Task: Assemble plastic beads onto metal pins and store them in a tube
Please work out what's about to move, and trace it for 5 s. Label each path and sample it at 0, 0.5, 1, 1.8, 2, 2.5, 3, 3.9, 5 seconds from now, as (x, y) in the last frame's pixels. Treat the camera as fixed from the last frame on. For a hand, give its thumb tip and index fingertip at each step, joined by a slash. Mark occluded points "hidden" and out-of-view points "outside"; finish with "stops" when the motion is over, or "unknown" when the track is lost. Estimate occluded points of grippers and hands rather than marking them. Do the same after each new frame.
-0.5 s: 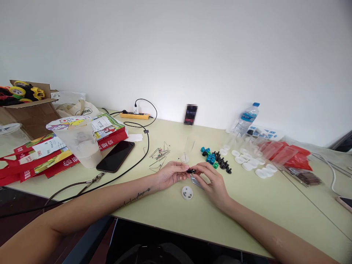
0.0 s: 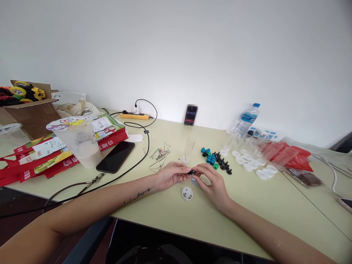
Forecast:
left hand: (216, 173)/(217, 175) (217, 173)/(217, 175) (215, 171)/(217, 174) (214, 170)/(217, 173) (214, 170)/(217, 173) (214, 170)/(217, 173) (214, 170)/(217, 173) (217, 175)/(218, 176) (216, 167)/(221, 169)
right hand: (223, 180)/(218, 175) (222, 180)/(218, 174) (222, 178)/(217, 173) (228, 174)/(220, 176) (229, 174)/(219, 174) (229, 173)/(219, 174) (229, 173)/(219, 175) (222, 179)/(220, 183) (229, 171)/(224, 181)

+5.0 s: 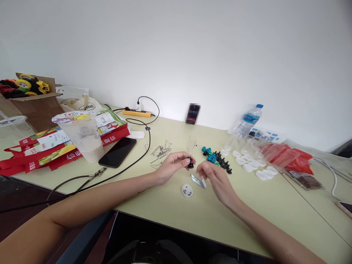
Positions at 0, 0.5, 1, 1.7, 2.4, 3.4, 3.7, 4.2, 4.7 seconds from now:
black plastic bead on a metal pin: (191, 164) (187, 166) (195, 135) (190, 142) (179, 147) (186, 165) (186, 165) (185, 166) (183, 164)
clear plastic tube: (190, 147) (190, 147) (189, 150) (184, 145) (182, 145) (188, 155) stops
left hand: (217, 164)/(222, 167) (216, 161)/(223, 168) (215, 165)/(214, 154) (206, 154)/(207, 148) (203, 152)/(204, 144) (213, 175)/(213, 166) (213, 174)/(214, 166) (212, 175)/(216, 164) (216, 173)/(217, 161)
right hand: (230, 169)/(225, 179) (233, 155)/(229, 160) (237, 126)/(233, 128) (239, 135)/(229, 138) (235, 156)/(221, 150) unknown

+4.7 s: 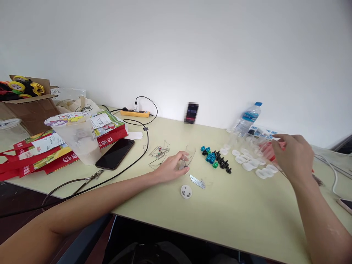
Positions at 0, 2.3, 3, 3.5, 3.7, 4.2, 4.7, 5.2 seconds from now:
clear plastic tube: (186, 158) (187, 154) (188, 156) (192, 165) (192, 166) (192, 168) (192, 166) (182, 153)
white tube cap: hidden (249, 164) (238, 152) (208, 161) (207, 162) (206, 165) (204, 162) (185, 141)
left hand: (215, 173)/(216, 161) (214, 174)/(215, 166) (214, 166)/(213, 166) (219, 177)/(219, 174) (219, 178)/(221, 174) (219, 179)/(221, 175) (219, 178)/(221, 171) (210, 161)/(210, 142)
right hand: (300, 145)/(299, 140) (274, 169)/(280, 173) (262, 160)/(261, 157) (234, 172)/(229, 161) (234, 172)/(228, 161) (233, 174)/(226, 165) (234, 171)/(228, 157) (240, 163)/(235, 152)

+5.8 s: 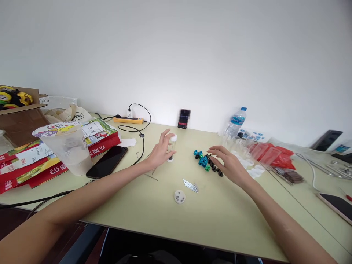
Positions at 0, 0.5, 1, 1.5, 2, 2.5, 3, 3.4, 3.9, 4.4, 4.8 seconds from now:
green plastic bead: (207, 168) (207, 168) (192, 171) (187, 170) stops
thin metal pin: hidden hidden hidden hidden hidden (160, 151) (181, 166) (192, 171) (195, 164) (191, 169) (189, 170)
left hand: (202, 155)/(203, 140) (205, 152)/(207, 133) (183, 160)/(183, 158) (180, 159)/(181, 162) (179, 157)/(181, 160) (186, 153)/(186, 152) (203, 171)/(203, 172) (206, 176)/(207, 173) (200, 183)/(216, 185) (202, 180)/(214, 181) (213, 175)/(212, 171)
right hand: (239, 161)/(233, 158) (234, 171)/(234, 174) (221, 175)/(217, 174) (217, 175)/(212, 170) (216, 176)/(211, 171) (219, 172)/(214, 168) (217, 177)/(213, 171) (223, 170)/(221, 173) (227, 163)/(226, 165) (223, 165)/(219, 170) (221, 166)/(217, 170)

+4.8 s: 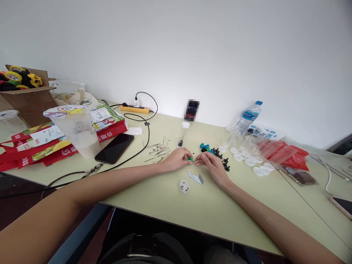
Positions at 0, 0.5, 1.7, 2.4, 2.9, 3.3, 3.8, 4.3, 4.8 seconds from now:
thin metal pin: (195, 161) (196, 161) (195, 162) (194, 159) (191, 154) stops
thin metal pin: hidden hidden hidden hidden hidden hidden (164, 132) (197, 161) (208, 152)
left hand: (219, 167)/(218, 164) (218, 168)/(216, 165) (220, 172)/(219, 168) (219, 173)/(217, 169) (196, 151)/(196, 150) (187, 144)/(187, 145) (186, 138)/(189, 138) (218, 164)/(219, 165) (200, 144)/(201, 148)
right hand: (229, 159)/(224, 163) (231, 158)/(227, 161) (228, 164)/(223, 166) (226, 164)/(222, 162) (232, 157)/(229, 155) (231, 159)/(228, 155) (231, 159)/(228, 156) (231, 171)/(227, 163) (240, 157)/(234, 161)

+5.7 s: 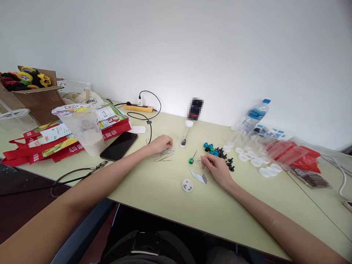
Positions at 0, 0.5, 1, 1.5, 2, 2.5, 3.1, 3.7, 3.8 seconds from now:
black plastic bead on a metal pin: (184, 142) (184, 142) (177, 138) stops
clear plastic tube: (186, 134) (186, 134) (179, 131) stops
white tube cap: (189, 123) (189, 123) (180, 121) stops
thin metal pin: (199, 160) (199, 159) (198, 160) (200, 160) (200, 159) (198, 156) (200, 160) (191, 165) (191, 165)
left hand: (197, 150)/(197, 153) (214, 149)/(211, 137) (206, 145)/(203, 133) (202, 156)/(201, 154) (196, 154)/(196, 156) (198, 156)/(199, 160) (198, 153)/(197, 157) (199, 157)/(199, 160) (199, 157)/(199, 159)
right hand: (229, 161)/(230, 171) (230, 160)/(230, 169) (227, 161)/(227, 170) (228, 160)/(230, 171) (230, 158)/(229, 167) (232, 157)/(228, 163) stops

